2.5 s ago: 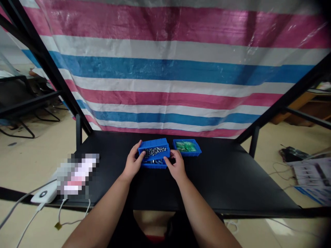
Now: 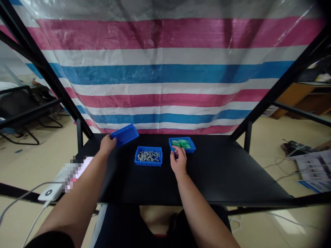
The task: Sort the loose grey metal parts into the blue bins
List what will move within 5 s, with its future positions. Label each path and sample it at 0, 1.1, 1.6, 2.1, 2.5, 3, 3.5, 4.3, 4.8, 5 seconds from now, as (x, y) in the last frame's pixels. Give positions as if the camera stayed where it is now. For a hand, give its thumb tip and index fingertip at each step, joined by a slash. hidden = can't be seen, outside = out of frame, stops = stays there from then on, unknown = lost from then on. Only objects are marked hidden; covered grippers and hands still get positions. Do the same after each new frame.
blue plastic bin: (125, 136) (114, 141) stops
blue plastic bin: (148, 156) (151, 151) (151, 150) stops
pile of grey metal parts: (148, 156) (152, 152) (151, 150) (152, 153) (152, 160) (152, 160) (147, 163) stops
left hand: (116, 138)/(115, 138) (142, 154)/(141, 150) (143, 153)/(141, 149) (143, 156)/(141, 150) (143, 156)/(140, 148) (144, 159)/(138, 149) (145, 148)/(138, 139) (146, 152)/(147, 147) (144, 150)/(144, 146) (144, 149)/(144, 146)
right hand: (172, 152)/(171, 147) (163, 155)/(165, 157) (162, 154)/(165, 155) (163, 156)/(164, 152) (163, 156)/(164, 152) (151, 191)/(164, 168) (143, 172)/(148, 155) (141, 168)/(147, 157) (141, 169)/(146, 154) (141, 169)/(147, 154)

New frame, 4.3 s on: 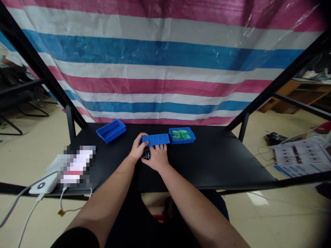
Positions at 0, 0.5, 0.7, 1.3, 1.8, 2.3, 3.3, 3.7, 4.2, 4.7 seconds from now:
blue plastic bin: (156, 139) (154, 138) (154, 138) (151, 135) (149, 133) (148, 132) (151, 131) (148, 132) stops
left hand: (147, 142)/(148, 137) (145, 140)/(145, 136) (145, 139)/(144, 136) (141, 135)/(140, 133) (136, 131)/(133, 131) (139, 137)/(136, 135) (142, 135)/(141, 133) (153, 172)/(155, 170) (159, 230)/(151, 235) (162, 241)/(154, 235)
right hand: (142, 158)/(148, 147) (141, 159)/(147, 144) (141, 159)/(147, 144) (141, 160)/(146, 145) (144, 155)/(153, 141) (147, 151)/(153, 142) (167, 144)/(167, 144) (156, 159)/(154, 163) (161, 220)/(150, 236) (163, 216)/(154, 223)

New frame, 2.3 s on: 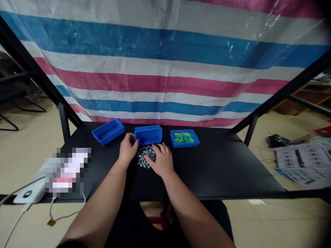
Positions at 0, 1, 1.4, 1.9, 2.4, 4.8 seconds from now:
blue plastic bin: (185, 138) (185, 138) (185, 138) (185, 138) (185, 138) (167, 151)
bunch of small green bags: (184, 138) (184, 138) (184, 138) (184, 138) (184, 138) (155, 165)
left hand: (138, 140)/(135, 137) (141, 138)/(140, 135) (153, 186)/(154, 181) outside outside unknown
right hand: (146, 156)/(153, 145) (169, 148)/(168, 149) (156, 168)/(154, 172) outside (164, 247)/outside (166, 174)/(177, 171)

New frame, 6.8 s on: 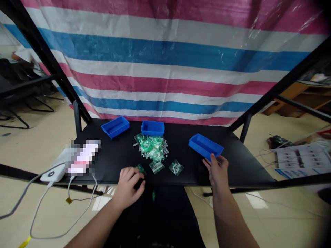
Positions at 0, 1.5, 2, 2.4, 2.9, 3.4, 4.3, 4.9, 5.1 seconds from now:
blue plastic bin: (115, 127) (114, 126) (129, 128) (128, 133) (126, 137) (126, 137) (126, 134) (122, 134) (122, 134)
blue plastic bin: (153, 128) (153, 128) (154, 130) (154, 133) (153, 137) (153, 137) (153, 137) (149, 135) (149, 134)
blue plastic bin: (206, 147) (206, 147) (206, 147) (206, 147) (206, 147) (206, 147) (184, 135) (175, 134) (174, 137)
left hand: (141, 181)/(143, 181) (135, 135)/(130, 124) (139, 136)/(142, 128) (142, 142)/(143, 135) (141, 146)/(142, 138) (140, 148)/(142, 140) (142, 147)/(145, 137) (139, 145)/(141, 136) (139, 145)/(142, 138)
right hand: (213, 154)/(217, 157) (163, 138)/(163, 130) (161, 136)/(159, 135) (162, 141)/(159, 140) (162, 143)/(159, 143) (162, 144)/(159, 144) (181, 141)/(176, 137) (171, 141)/(165, 138) (172, 145)/(165, 141)

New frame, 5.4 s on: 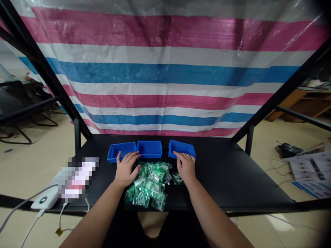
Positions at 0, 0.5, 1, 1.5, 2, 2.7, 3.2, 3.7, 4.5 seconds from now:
small green bag: (177, 179) (177, 179) (177, 179) (177, 179) (177, 179) (184, 184) (177, 192) (182, 139) (182, 138)
left hand: (139, 164)/(142, 156) (142, 168)/(146, 158) (143, 159)/(145, 152) (139, 164)/(143, 158) (144, 162)/(147, 156) (123, 170)/(125, 159) (121, 163)/(123, 157) (119, 181)/(120, 174) (116, 180)/(116, 176)
right hand: (179, 157)/(173, 152) (178, 157)/(174, 155) (178, 157)/(174, 154) (178, 157)/(174, 155) (177, 160)/(173, 158) (191, 191)/(187, 186) (184, 191)/(181, 191) (169, 182)/(169, 179) (186, 138)/(183, 136)

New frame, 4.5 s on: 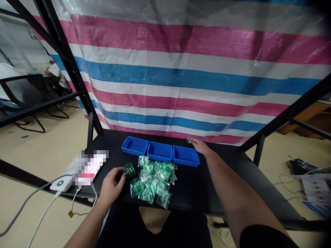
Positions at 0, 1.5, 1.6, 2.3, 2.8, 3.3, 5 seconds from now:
small green bag: (190, 141) (187, 156) (187, 156) (187, 156) (187, 156) (187, 156) hidden
small green bag: (129, 169) (137, 184) (152, 194) (186, 154) (186, 154) (186, 154) hidden
small green bag: (163, 199) (163, 199) (163, 199) (163, 199) (170, 204) (180, 149) hidden
small green bag: hidden hidden hidden (135, 183) (141, 183) (153, 189) hidden
left hand: (125, 174)/(125, 170) (131, 186)/(132, 184) (142, 196)/(144, 194) (146, 204)/(151, 202) (139, 191)/(140, 189) (144, 194)/(143, 194) (134, 170)/(134, 169)
right hand: (193, 141)/(190, 139) (172, 191)/(171, 182) (163, 204)/(162, 189) (176, 196)/(180, 194) (176, 202)/(174, 202) (169, 195)/(170, 185) (193, 166)/(198, 166)

